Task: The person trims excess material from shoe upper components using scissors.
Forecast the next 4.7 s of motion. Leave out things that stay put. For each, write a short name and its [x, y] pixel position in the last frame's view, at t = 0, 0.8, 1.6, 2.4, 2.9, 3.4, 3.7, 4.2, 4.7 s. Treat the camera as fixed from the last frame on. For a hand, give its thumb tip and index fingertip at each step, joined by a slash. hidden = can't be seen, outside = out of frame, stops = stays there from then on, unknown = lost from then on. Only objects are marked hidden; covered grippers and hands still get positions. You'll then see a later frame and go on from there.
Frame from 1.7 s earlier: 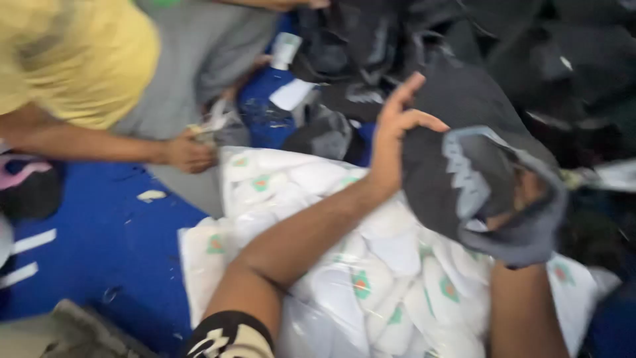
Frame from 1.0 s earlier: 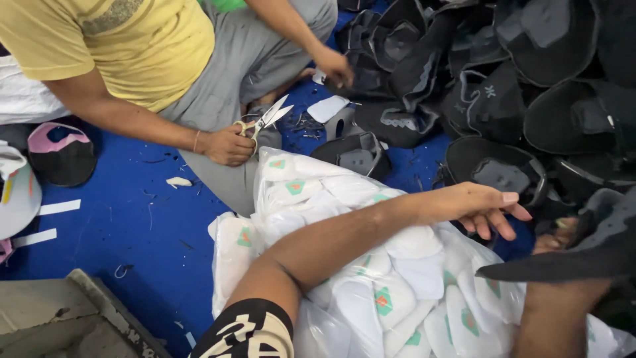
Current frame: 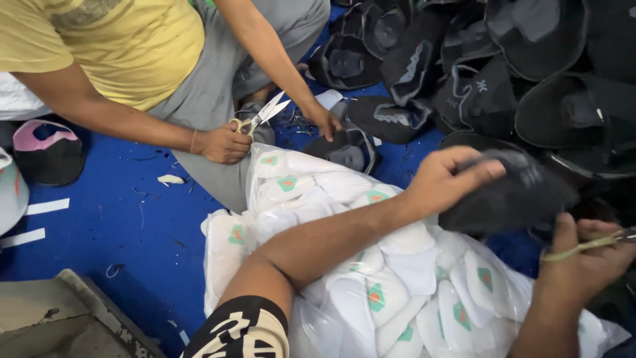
black and grey knit shoe upper: [507, 191] [526, 226] [508, 209] [498, 209] [518, 216] [462, 121] [424, 105] [440, 132] [441, 117]
large scissors with yellow handles: [608, 240] [630, 239] [598, 232] [609, 234] [622, 258] [545, 215] [465, 224] [454, 226] [498, 208]
left hand: [497, 179]/[493, 186] [492, 191]/[495, 208] [506, 225]/[503, 199] outside [514, 236]/[507, 222] [456, 135]/[458, 127] [393, 97]/[404, 85] [418, 108]/[432, 106] [442, 139]/[446, 120]
right hand: [561, 225]/[587, 232] [568, 235]/[558, 222] [531, 234]/[525, 210] [552, 230]/[556, 236] [549, 248]/[562, 242] [495, 230]/[500, 227] [439, 265]/[458, 237] [432, 263]/[466, 237] [459, 241]/[470, 225]

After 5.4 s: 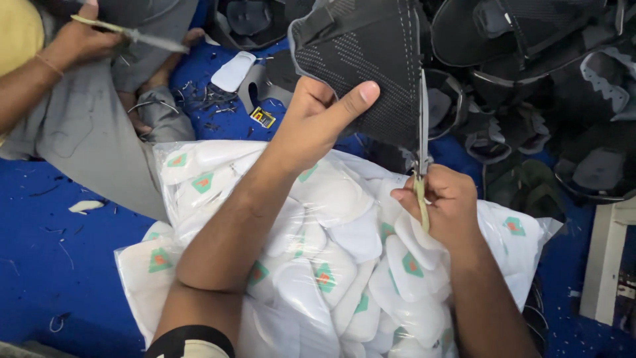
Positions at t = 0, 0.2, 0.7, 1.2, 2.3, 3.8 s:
black and grey knit shoe upper: [363, 62] [357, 57] [365, 64] [375, 69] [365, 71] [367, 78]
large scissors with yellow handles: [421, 159] [421, 166] [421, 162] [426, 165] [421, 170] [427, 172]
left hand: [371, 92]/[388, 78] [363, 86]/[377, 64] [372, 88]/[388, 71] [387, 103]/[397, 84] [362, 86]/[370, 65] [380, 115]/[382, 85]
right hand: [392, 206]/[407, 193] [396, 214]/[407, 187] [392, 204]/[409, 193] [395, 203]/[413, 194] [396, 216]/[430, 181] [399, 218]/[422, 193]

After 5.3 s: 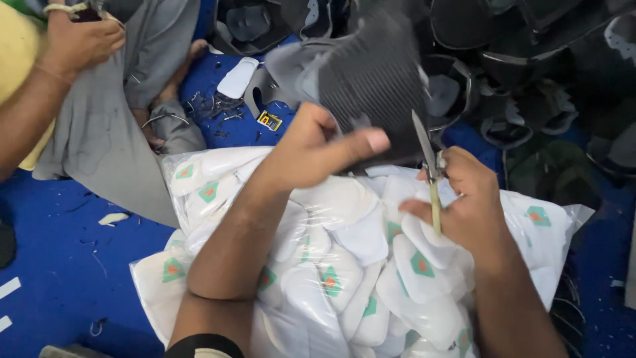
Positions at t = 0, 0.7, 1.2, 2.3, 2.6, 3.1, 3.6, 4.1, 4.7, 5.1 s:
black and grey knit shoe upper: [358, 89] [358, 91] [364, 88] [412, 101] [412, 106] [415, 107] [412, 107] [410, 113] [388, 109] [378, 101]
large scissors with yellow handles: [433, 169] [431, 156] [426, 138] [471, 152] [471, 151] [474, 151] [473, 141] [476, 142] [474, 140] [478, 144]
left hand: [374, 137]/[381, 127] [363, 95]/[383, 85] [387, 116]/[390, 93] [398, 181]/[415, 150] [389, 186]/[402, 165] [393, 189]/[405, 168] [392, 185]/[405, 163] [387, 194]/[397, 165] [367, 186]/[366, 154] [355, 167]/[362, 140]
right hand: [400, 203]/[426, 178] [403, 192]/[434, 174] [399, 174]/[424, 177] [438, 218]/[421, 151] [438, 221]/[421, 153] [436, 219]/[420, 154] [440, 208]/[419, 157] [445, 210]/[446, 195] [463, 214]/[450, 194] [480, 211]/[455, 191]

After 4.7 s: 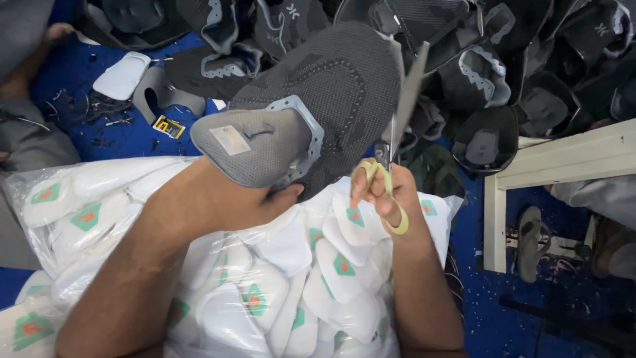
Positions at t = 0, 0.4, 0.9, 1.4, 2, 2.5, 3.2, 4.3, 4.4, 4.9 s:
black and grey knit shoe upper: [313, 109] [304, 100] [292, 89] [287, 83] [294, 86] [294, 82] [304, 110] [335, 183] [338, 173] [230, 55]
large scissors with yellow handles: [394, 141] [395, 145] [392, 148] [396, 156] [399, 157] [404, 160] [396, 138] [445, 138] [428, 137] [361, 125]
left hand: [296, 192]/[292, 157] [282, 171]/[288, 142] [266, 159]/[279, 138] [252, 154]/[270, 134] [255, 153]/[275, 137] [253, 150]/[276, 134] [290, 153]/[288, 152] [315, 192]/[328, 178] [317, 172]/[330, 157] [271, 49]/[285, 49]
right hand: [391, 213]/[373, 194] [402, 208]/[376, 190] [404, 208]/[377, 194] [413, 217]/[389, 201] [418, 221]/[387, 199] [430, 229]/[380, 203] [372, 182]/[378, 184] [386, 154]/[393, 159] [377, 152]/[388, 154] [344, 173]/[362, 149]

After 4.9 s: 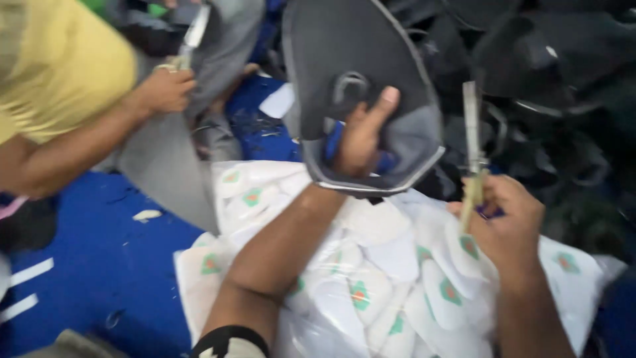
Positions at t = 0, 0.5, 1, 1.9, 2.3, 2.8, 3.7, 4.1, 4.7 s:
black and grey knit shoe upper: [360, 99] [407, 132] [401, 125] [394, 126] [393, 127] [396, 129] [411, 139] [403, 141] [365, 123]
large scissors with yellow handles: [474, 161] [477, 151] [474, 152] [476, 160] [474, 157] [477, 161] [486, 160] [494, 150] [495, 150]
left hand: [393, 95]/[406, 93] [435, 135]/[430, 126] [432, 138]/[429, 134] [427, 126]/[425, 118] [425, 128]/[423, 120] [428, 137]/[437, 131] [437, 148]/[440, 144] [440, 157]/[449, 150] [407, 114]/[418, 116]
right hand: [450, 206]/[473, 184] [468, 186]/[483, 187] [461, 190]/[484, 184] [462, 190]/[494, 181] [464, 187]/[494, 181] [462, 187]/[492, 196] [471, 181]/[500, 183] [474, 173]/[498, 187] [463, 185]/[473, 188]

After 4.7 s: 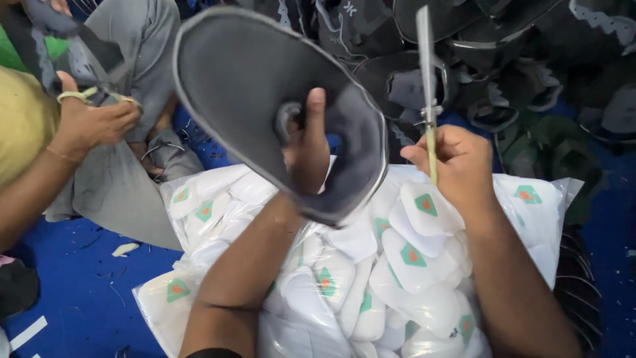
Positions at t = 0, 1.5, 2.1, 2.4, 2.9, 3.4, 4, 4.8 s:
black and grey knit shoe upper: [288, 114] [283, 119] [305, 137] [278, 111] [282, 119] [345, 229] [357, 221] [409, 211]
large scissors with yellow handles: [429, 109] [392, 128] [391, 131] [383, 134] [392, 126] [399, 129] [479, 115] [478, 93]
left hand: [325, 95]/[343, 93] [287, 92]/[300, 86] [295, 90]/[315, 92] [301, 89]/[323, 93] [298, 98]/[307, 96] [298, 125]/[285, 84] [367, 126]/[373, 101] [405, 210]/[421, 212]
right hand: [407, 152]/[418, 152] [388, 153]/[413, 154] [387, 160]/[417, 154] [378, 169]/[405, 162] [385, 160]/[413, 161] [384, 181]/[393, 174] [419, 155]/[429, 147] [441, 121]/[445, 136]

